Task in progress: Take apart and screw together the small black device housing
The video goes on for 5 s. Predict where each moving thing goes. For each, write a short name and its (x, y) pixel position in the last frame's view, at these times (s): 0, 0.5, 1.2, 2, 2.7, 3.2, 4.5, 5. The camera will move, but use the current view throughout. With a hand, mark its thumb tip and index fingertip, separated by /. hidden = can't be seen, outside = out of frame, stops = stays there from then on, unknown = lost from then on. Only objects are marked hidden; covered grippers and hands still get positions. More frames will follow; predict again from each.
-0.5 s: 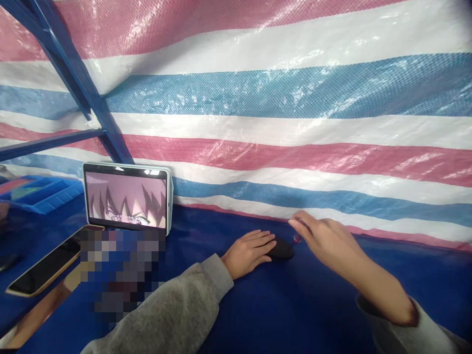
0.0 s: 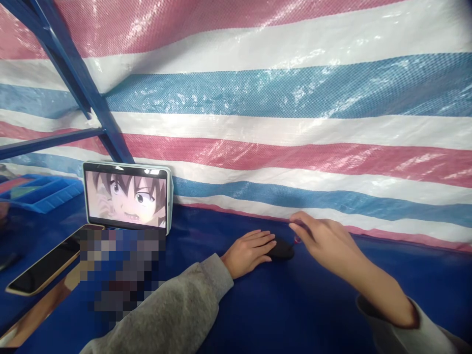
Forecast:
right hand: (294, 225)/(291, 222) (297, 225)/(289, 221) (295, 225)/(291, 221) (301, 225)/(282, 213) (299, 222)/(289, 211) (291, 223)/(289, 221) stops

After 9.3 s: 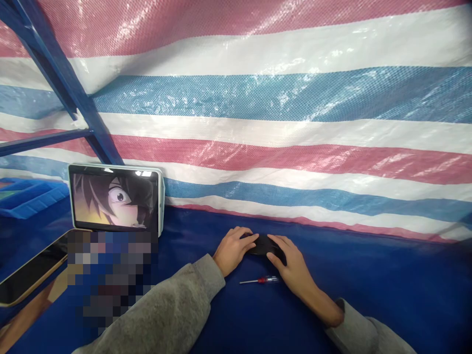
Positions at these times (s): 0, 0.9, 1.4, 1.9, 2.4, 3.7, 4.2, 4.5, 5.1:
small red-handled screwdriver: (260, 281) (260, 281) (260, 281) (260, 281) (260, 281) (260, 281) (260, 281) (260, 281) (266, 272)
left hand: (255, 243)/(261, 236) (254, 241)/(256, 244) (252, 243)/(256, 247) (253, 241)/(258, 241) (257, 245)/(261, 240) (257, 245)/(259, 241) (261, 254)/(261, 237) (260, 248)/(262, 232) (261, 253)/(262, 234)
right hand: (268, 251)/(267, 237) (268, 251)/(267, 237) (268, 252)/(266, 237) (268, 251)/(266, 237) (268, 251)/(266, 236) (268, 251)/(266, 237) (271, 255)/(268, 233) (270, 248)/(269, 236) (282, 269)/(279, 271)

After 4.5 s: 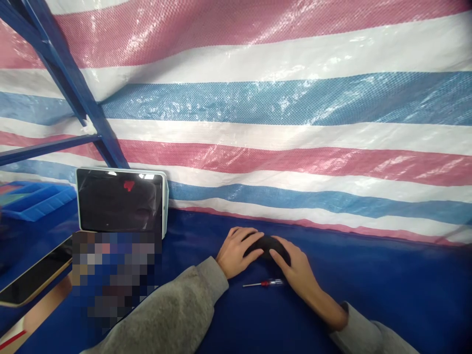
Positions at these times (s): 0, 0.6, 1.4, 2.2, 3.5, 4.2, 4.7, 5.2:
small red-handled screwdriver: (264, 284) (269, 275) (283, 231) (284, 237) (285, 239) stops
left hand: (263, 251)/(264, 234) (264, 256)/(264, 236) (266, 260)/(266, 239) (266, 261)/(268, 241) stops
right hand: (273, 250)/(272, 239) (286, 271)/(282, 273) (284, 219)/(288, 229) (286, 225)/(277, 228) (289, 227)/(273, 222) (288, 227)/(275, 223) (286, 222)/(279, 227) (292, 230)/(276, 223)

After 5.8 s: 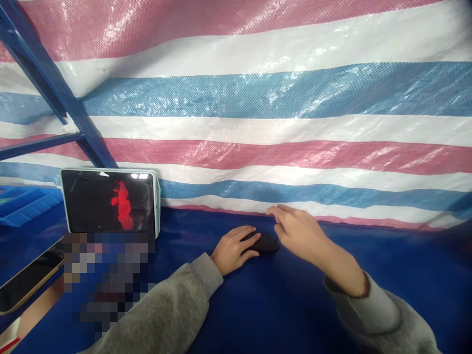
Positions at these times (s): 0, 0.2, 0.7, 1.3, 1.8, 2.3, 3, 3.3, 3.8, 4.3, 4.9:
small red-handled screwdriver: (278, 234) (279, 234) (278, 234) (280, 227) (279, 225) (283, 229) (282, 229) (283, 228) (285, 224) (283, 227) (282, 227)
right hand: (282, 223)/(270, 217) (283, 220)/(268, 217) (281, 220)/(268, 215) (286, 218)/(271, 211) (277, 203)/(279, 200) (291, 200)/(288, 211) (280, 201)/(285, 221) (283, 199)/(285, 212) (282, 201)/(277, 214) (275, 202)/(284, 221) (276, 203)/(281, 217)

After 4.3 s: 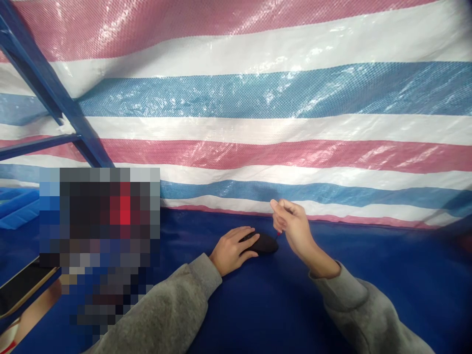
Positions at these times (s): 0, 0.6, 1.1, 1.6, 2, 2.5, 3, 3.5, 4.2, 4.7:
small red-handled screwdriver: (281, 226) (280, 226) (280, 230) (279, 230) (279, 229) (281, 229) (281, 229) (280, 229) (280, 229) (259, 275)
left hand: (259, 255)/(262, 237) (258, 255)/(261, 237) (258, 255)/(261, 237) (258, 255)/(261, 237) (258, 256)/(260, 237) (257, 254)/(263, 236) (257, 253)/(262, 236) (256, 253)/(262, 236) (256, 254)/(261, 235) (251, 242)/(252, 229)
right hand: (272, 201)/(282, 220) (274, 203)/(279, 216) (279, 215)/(270, 217) (280, 218)/(269, 216) (279, 216)/(269, 215) (282, 218)/(272, 218) (283, 217)/(273, 217) (281, 220)/(272, 218) (282, 220)/(271, 217) (275, 278)/(258, 273)

